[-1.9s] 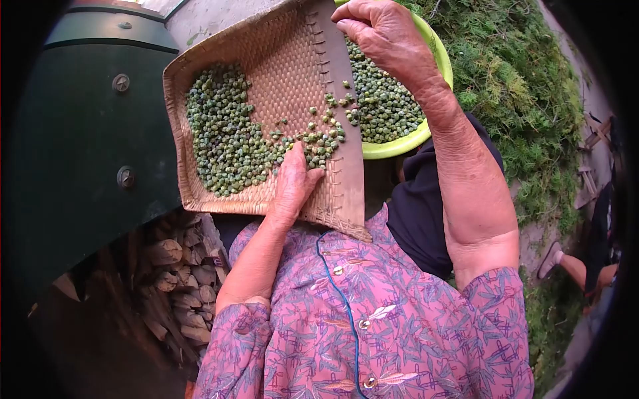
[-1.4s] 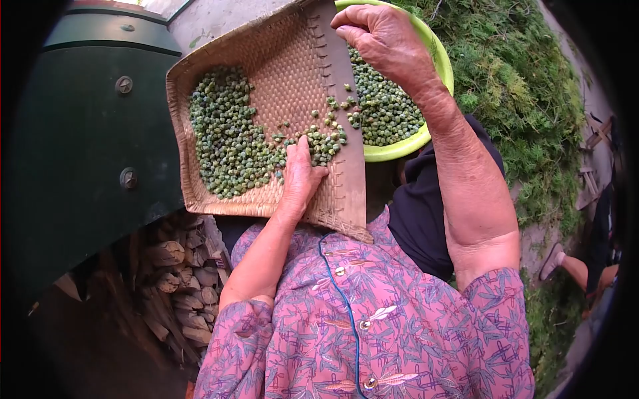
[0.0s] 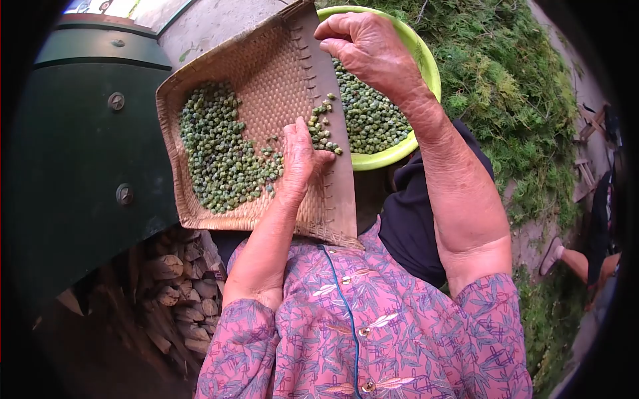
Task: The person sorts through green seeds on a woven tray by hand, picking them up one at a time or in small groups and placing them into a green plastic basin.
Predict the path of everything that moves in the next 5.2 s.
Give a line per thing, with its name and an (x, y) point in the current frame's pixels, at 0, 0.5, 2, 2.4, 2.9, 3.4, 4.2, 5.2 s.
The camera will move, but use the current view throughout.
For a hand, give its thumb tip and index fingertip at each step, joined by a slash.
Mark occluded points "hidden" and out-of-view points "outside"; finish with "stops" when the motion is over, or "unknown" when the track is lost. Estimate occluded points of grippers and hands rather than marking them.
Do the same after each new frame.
small bunch of green seeds: (321, 128) (332, 106) hidden hidden hidden hidden hidden hidden
left hand: (331, 158)/(302, 118) (337, 123)/(322, 94) (314, 104)/(304, 90) (328, 105)/(328, 93) (309, 128)/(308, 110) outside (254, 288)/(252, 270) (153, 170)/(155, 159)
right hand: (324, 41)/(320, 34) (322, 39)/(319, 32) (325, 38)/(324, 33) (338, 41)/(335, 35) (366, 50)/(362, 41) (386, 66)/(385, 59) (447, 70)/(443, 61) (284, 157)/(277, 145)

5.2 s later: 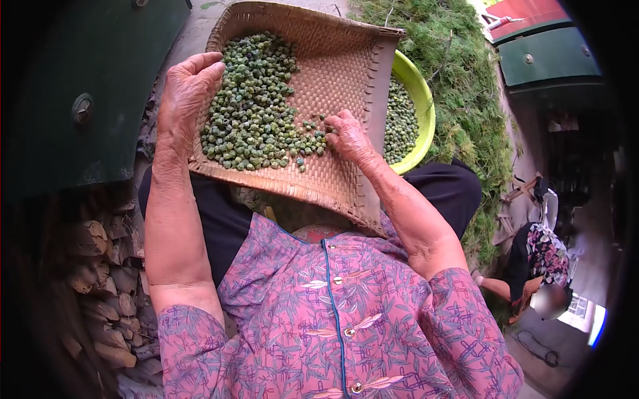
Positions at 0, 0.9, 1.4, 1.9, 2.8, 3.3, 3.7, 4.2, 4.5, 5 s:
right hand: (332, 136)/(328, 124) (365, 132)/(365, 128) (307, 161)/(303, 158) (301, 164)/(297, 157) (317, 152)/(316, 131) (321, 155)/(320, 140) (348, 151)/(346, 138) (366, 111)/(363, 106) (316, 113)/(312, 109) (310, 129)/(307, 121)

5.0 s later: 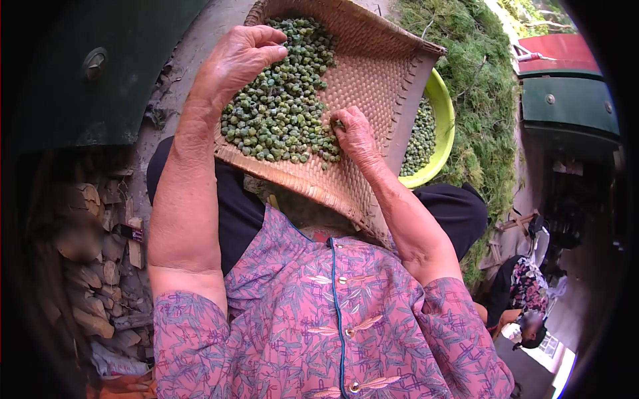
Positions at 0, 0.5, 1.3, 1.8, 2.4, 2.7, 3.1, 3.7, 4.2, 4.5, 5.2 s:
left hand: (284, 50)/(281, 38) (284, 53)/(281, 42) (288, 54)/(285, 42) (287, 54)/(283, 41) (288, 55)/(285, 44) (286, 54)/(283, 43) (289, 56)/(287, 44) (288, 55)/(287, 45) (292, 60)/(288, 48) unknown
right hand: (336, 129)/(335, 120) (340, 130)/(336, 124) (345, 140)/(343, 125) (397, 135)/(397, 128) (315, 148)/(316, 129) (326, 166)/(327, 154) (361, 151)/(363, 143) (327, 149)/(325, 138) (372, 155)/(367, 141) (355, 153)/(364, 132) (348, 168)/(351, 154)

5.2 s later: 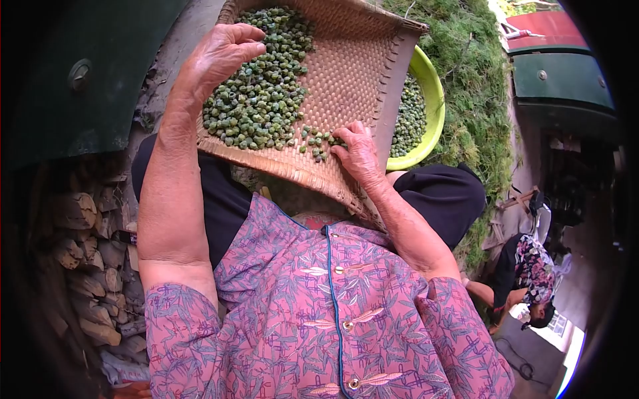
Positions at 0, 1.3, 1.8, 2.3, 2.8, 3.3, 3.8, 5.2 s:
small bunch of green seeds: (315, 143) (315, 143) (315, 143) (315, 143) (308, 145) (321, 158) (380, 137) hidden
green seed: hidden hidden hidden hidden hidden hidden (340, 158) (344, 122)
right hand: (335, 151)/(336, 136) (341, 158)/(343, 152) (372, 130)/(373, 123) (324, 143)/(325, 129) (300, 150)/(306, 139) (317, 166)/(318, 152) (378, 135)/(379, 129) (345, 121)/(340, 118)

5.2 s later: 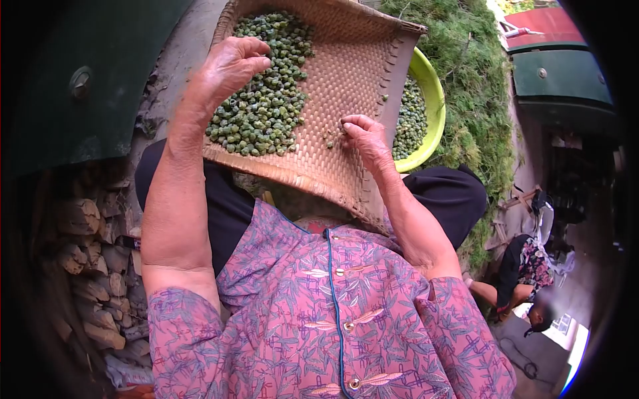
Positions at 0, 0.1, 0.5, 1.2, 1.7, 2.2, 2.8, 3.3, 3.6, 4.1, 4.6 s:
green seed: (344, 127) (345, 127) (347, 143) (356, 171) (330, 163) (343, 171) (321, 156) (344, 180) (370, 169) hidden hidden
green seed: (329, 145) (329, 145) (329, 145) (329, 145) (329, 145) (329, 145) (329, 145) (329, 145) (329, 145) (328, 134) (325, 132)
left hand: (269, 61)/(266, 50) (289, 80)/(287, 67) (346, 143)/(346, 138) (349, 174)/(350, 164) (321, 162)/(321, 150) (338, 176)/(338, 166) (310, 154)/(312, 142) (338, 173)/(337, 156) (334, 154)/(335, 145) (336, 144)/(328, 130) (326, 137)/(324, 131)
right hand: (345, 125)/(341, 122) (349, 125)/(345, 121) (353, 142)/(347, 134) (358, 167)/(352, 164) (336, 202)/(335, 197) (345, 168)/(340, 167) (332, 197)/(330, 197) (366, 148)/(332, 155) (389, 142)/(362, 144) (444, 142)/(429, 136) (473, 126)/(466, 118)

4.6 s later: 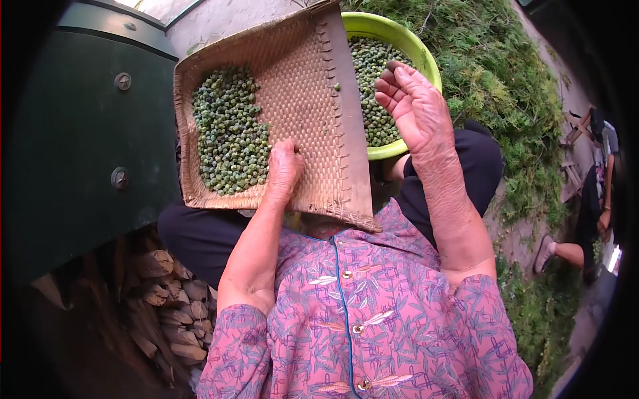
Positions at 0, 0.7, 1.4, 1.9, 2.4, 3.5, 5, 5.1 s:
green seed: (336, 87) (341, 84) (381, 91) hidden hidden hidden hidden hidden
left hand: (295, 153)/(292, 148) (348, 87)/(345, 79) (383, 89)/(382, 88) (258, 139)/(251, 129) (274, 164)/(263, 151) (256, 127)/(245, 115) (273, 114)/(255, 102) (282, 124)/(263, 113)
right hand: (402, 69)/(392, 65) (406, 57)/(401, 47) (427, 41)/(418, 36) (422, 42)/(411, 37) (418, 44)/(407, 39) (397, 51)/(389, 47) (382, 55)/(372, 53) (378, 57)/(369, 54)

